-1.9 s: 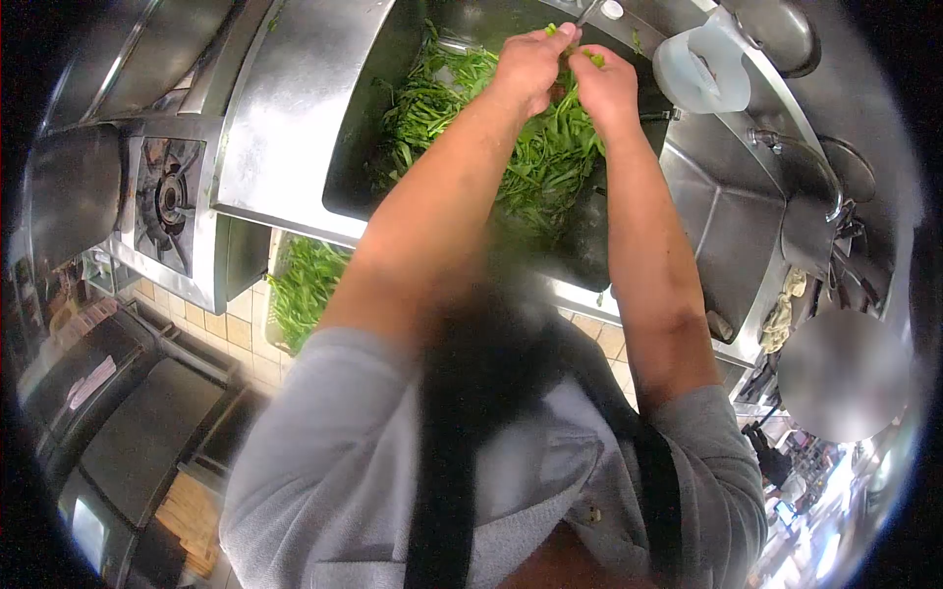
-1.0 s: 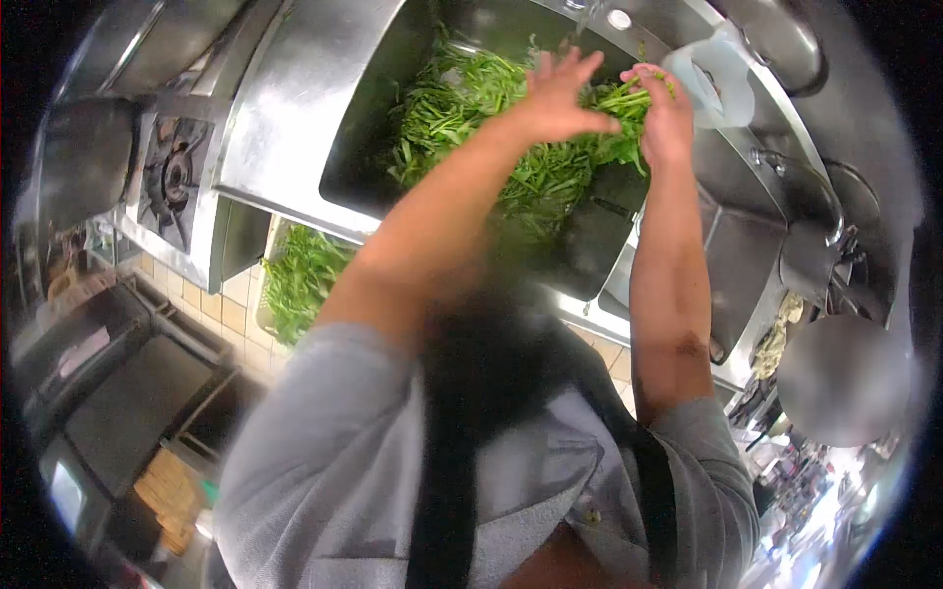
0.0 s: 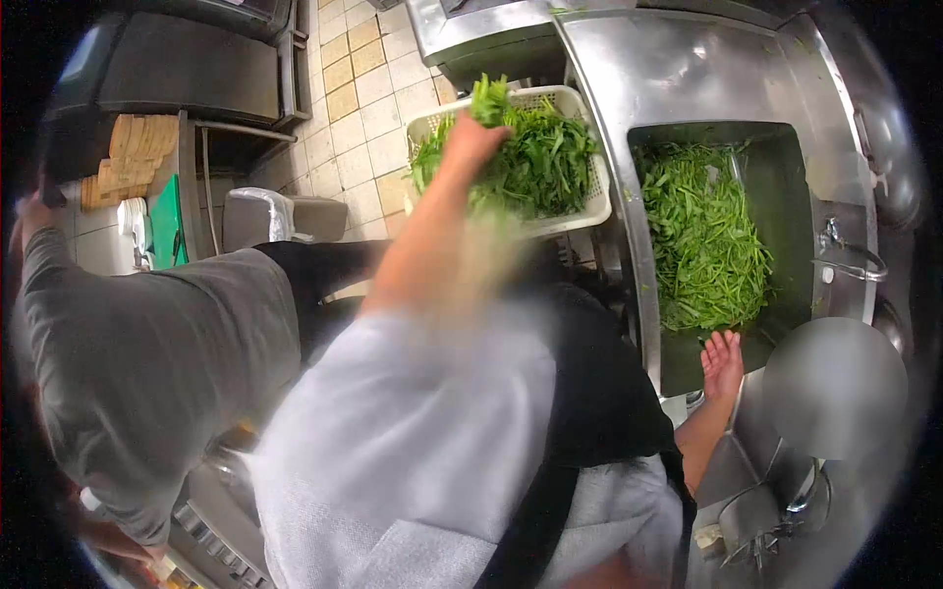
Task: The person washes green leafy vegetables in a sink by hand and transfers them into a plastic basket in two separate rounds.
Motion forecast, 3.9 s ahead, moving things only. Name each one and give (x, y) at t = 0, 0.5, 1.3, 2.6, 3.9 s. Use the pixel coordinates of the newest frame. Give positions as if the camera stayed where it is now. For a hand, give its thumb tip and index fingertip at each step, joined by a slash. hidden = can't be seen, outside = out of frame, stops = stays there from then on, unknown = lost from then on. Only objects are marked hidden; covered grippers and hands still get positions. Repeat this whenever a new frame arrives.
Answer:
bunch of leafy greens: (491, 130) (500, 155) (500, 155) hidden hidden
single leafy green stalk: hidden hidden hidden (611, 208) (810, 301)
left hand: (510, 127)/(471, 108) (521, 151)/(493, 111) (538, 219)/(537, 211) (576, 234)/(602, 224) (843, 265)/(838, 258)
right hand: (739, 330)/(726, 325) (710, 363)/(705, 357) (705, 364)/(704, 360) (608, 186)/(607, 174) (829, 289)/(825, 283)

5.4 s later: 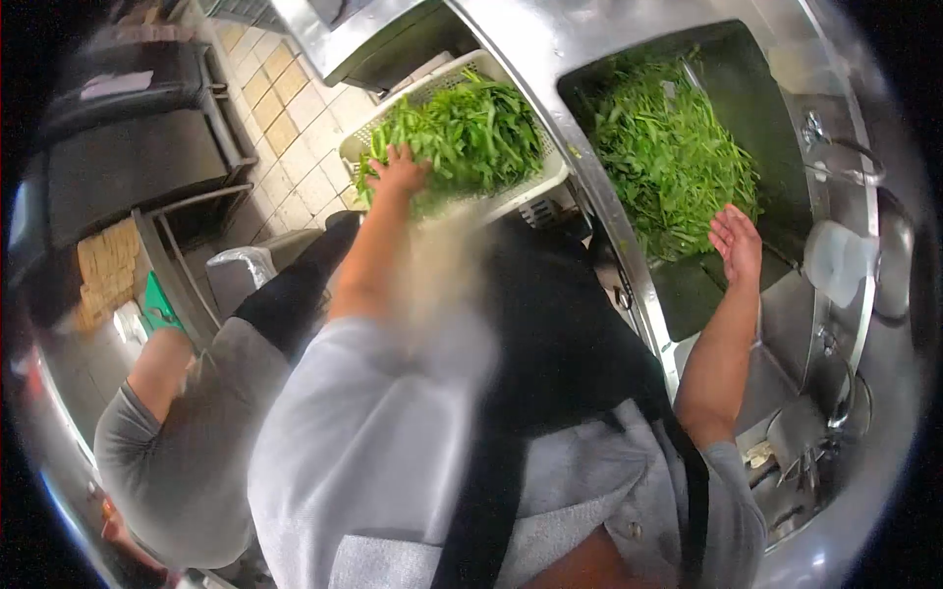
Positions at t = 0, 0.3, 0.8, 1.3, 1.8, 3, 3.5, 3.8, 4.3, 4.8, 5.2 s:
bunch of leafy greens: hidden hidden hidden (629, 134) (636, 136) (665, 140) (653, 130) (653, 131) (664, 143) (725, 157) (719, 174)
left hand: (429, 157)/(403, 136) (445, 106)/(411, 76) (634, 54)/(636, 5) (636, 46)/(637, 3) (635, 48)/(637, 5) (637, 50)/(646, 9) (635, 49)/(643, 8) (638, 48)/(643, 7) (654, 127)/(673, 118) (643, 124)/(656, 116) (649, 143)/(654, 128)
right hand: (731, 206)/(726, 201) (762, 174)/(757, 168) (709, 100)/(703, 97) (624, 99)/(634, 95) (640, 106)/(654, 107) (678, 111)/(678, 125) (650, 107)/(663, 109) (656, 111)/(662, 118) (669, 119)/(670, 131) (739, 136)/(732, 145) (737, 158)/(734, 154)

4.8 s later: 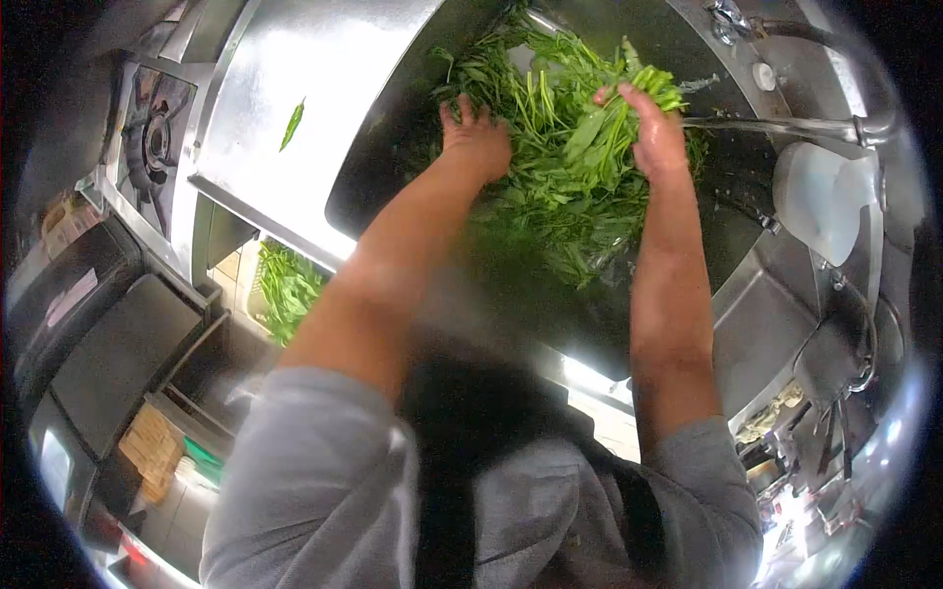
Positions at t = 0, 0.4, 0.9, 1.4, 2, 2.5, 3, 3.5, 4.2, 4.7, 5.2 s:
bunch of leafy greens: (616, 121) (616, 150) (673, 138) (674, 123) (702, 171) (720, 186) (727, 194) (721, 191) (729, 213) (767, 254) (754, 238)
left hand: (491, 138)/(508, 111) (518, 145)/(520, 118) (615, 133)/(599, 68) (718, 141)/(706, 121) (685, 127)/(668, 75) (714, 138)/(705, 81) (715, 150)/(686, 88) (715, 151)/(694, 86) (723, 144)/(710, 98) (631, 107)/(610, 81) (784, 161)/(748, 143)
right hand: (620, 86)/(622, 94) (630, 120)/(629, 110) (698, 99)/(672, 79) (683, 164)/(723, 103) (715, 244)/(729, 197) (742, 258)/(759, 206) (744, 264)/(759, 211) (737, 271)/(748, 216) (747, 291)/(750, 237) (774, 322)/(783, 274) (750, 302)/(760, 256)

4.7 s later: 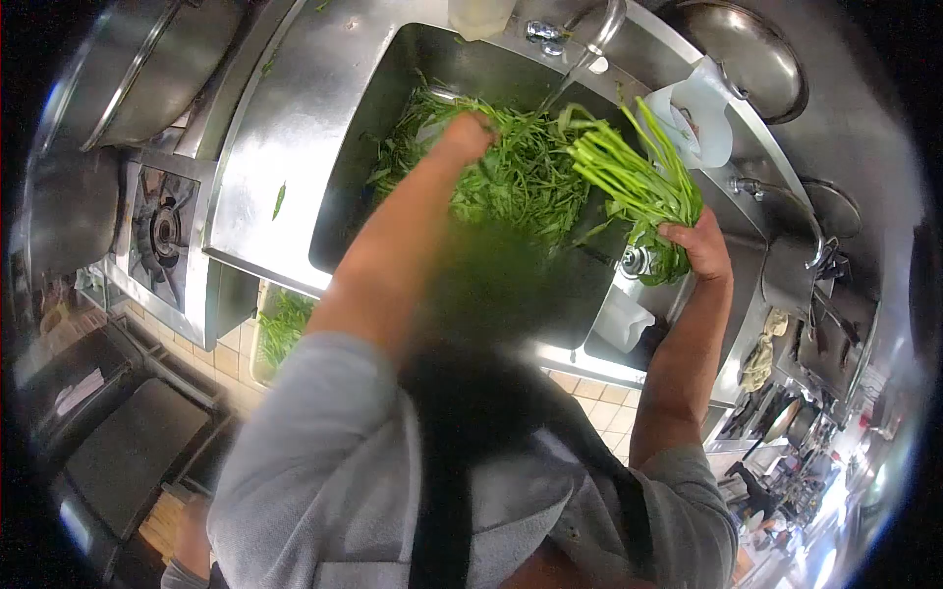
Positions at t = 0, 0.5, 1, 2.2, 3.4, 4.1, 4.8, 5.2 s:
bunch of leafy greens: (637, 184) (620, 179) (645, 188) (524, 141) (495, 150) stops
left hand: (504, 133)/(488, 122) (609, 111)/(589, 116) (532, 170)/(515, 153) (545, 100)/(532, 90) (497, 91)/(494, 88) (512, 100)/(500, 94) (508, 110)/(501, 100) (513, 111)/(509, 103)
right hand: (663, 227)/(657, 191) (636, 223)/(634, 189) (650, 231)/(650, 201) (543, 142)/(561, 127) (552, 102)/(542, 102) (549, 109)/(540, 111) (525, 129)/(525, 120) (526, 132)/(524, 125)

